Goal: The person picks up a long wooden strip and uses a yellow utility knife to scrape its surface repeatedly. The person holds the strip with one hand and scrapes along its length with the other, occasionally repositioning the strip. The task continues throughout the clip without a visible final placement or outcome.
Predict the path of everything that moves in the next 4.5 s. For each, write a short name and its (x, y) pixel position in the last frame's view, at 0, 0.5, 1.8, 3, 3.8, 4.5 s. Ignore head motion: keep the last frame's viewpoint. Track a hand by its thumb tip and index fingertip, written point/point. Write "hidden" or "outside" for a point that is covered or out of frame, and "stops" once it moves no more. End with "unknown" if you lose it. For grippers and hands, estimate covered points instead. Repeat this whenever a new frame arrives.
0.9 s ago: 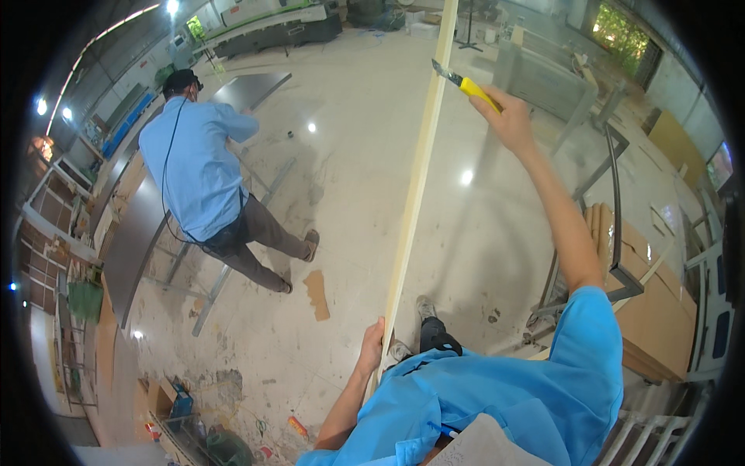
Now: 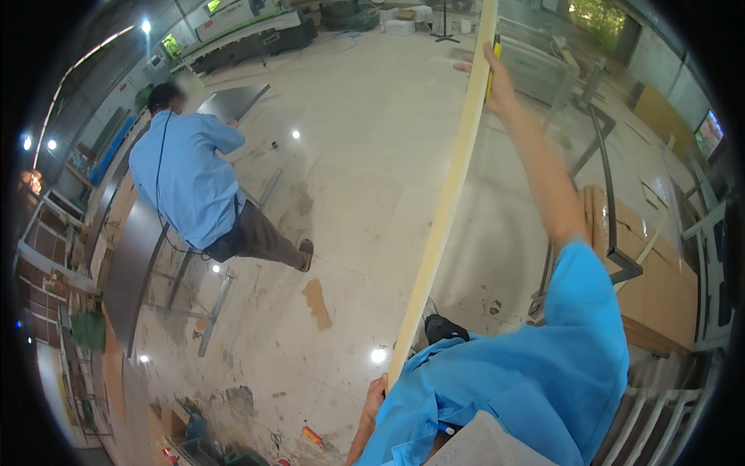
long pale wooden strip: (449, 196) (408, 193) (419, 144) (420, 164) (395, 188) (417, 167)
yellow utility knife: (495, 61) (435, 64) (459, 77) (474, 154) (422, 203) (455, 131)
left hand: (384, 375)/(398, 380) (398, 281)/(395, 271) (421, 244)/(415, 239) (417, 221)/(423, 232) (380, 224)/(393, 245) (399, 228)/(408, 251)
right hand: (483, 41)/(466, 51) (418, 50)/(399, 63) (459, 85)/(462, 75) (462, 156)/(450, 158) (431, 207)/(429, 190) (458, 139)/(460, 129)

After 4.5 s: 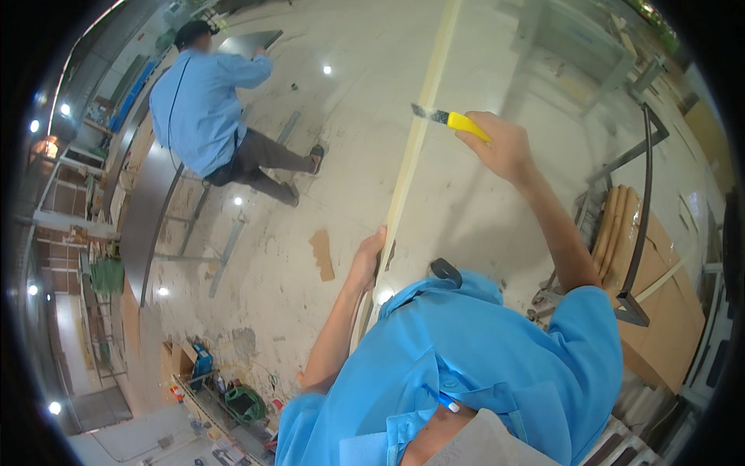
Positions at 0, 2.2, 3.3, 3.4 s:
long pale wooden strip: (412, 154) hidden (391, 284) (390, 287)
yellow utility knife: (458, 121) (397, 147) (424, 176) (426, 176)
right hand: (460, 134)/(466, 119) (379, 149)/(372, 155) (410, 174)/(415, 182) (413, 173)/(418, 182)

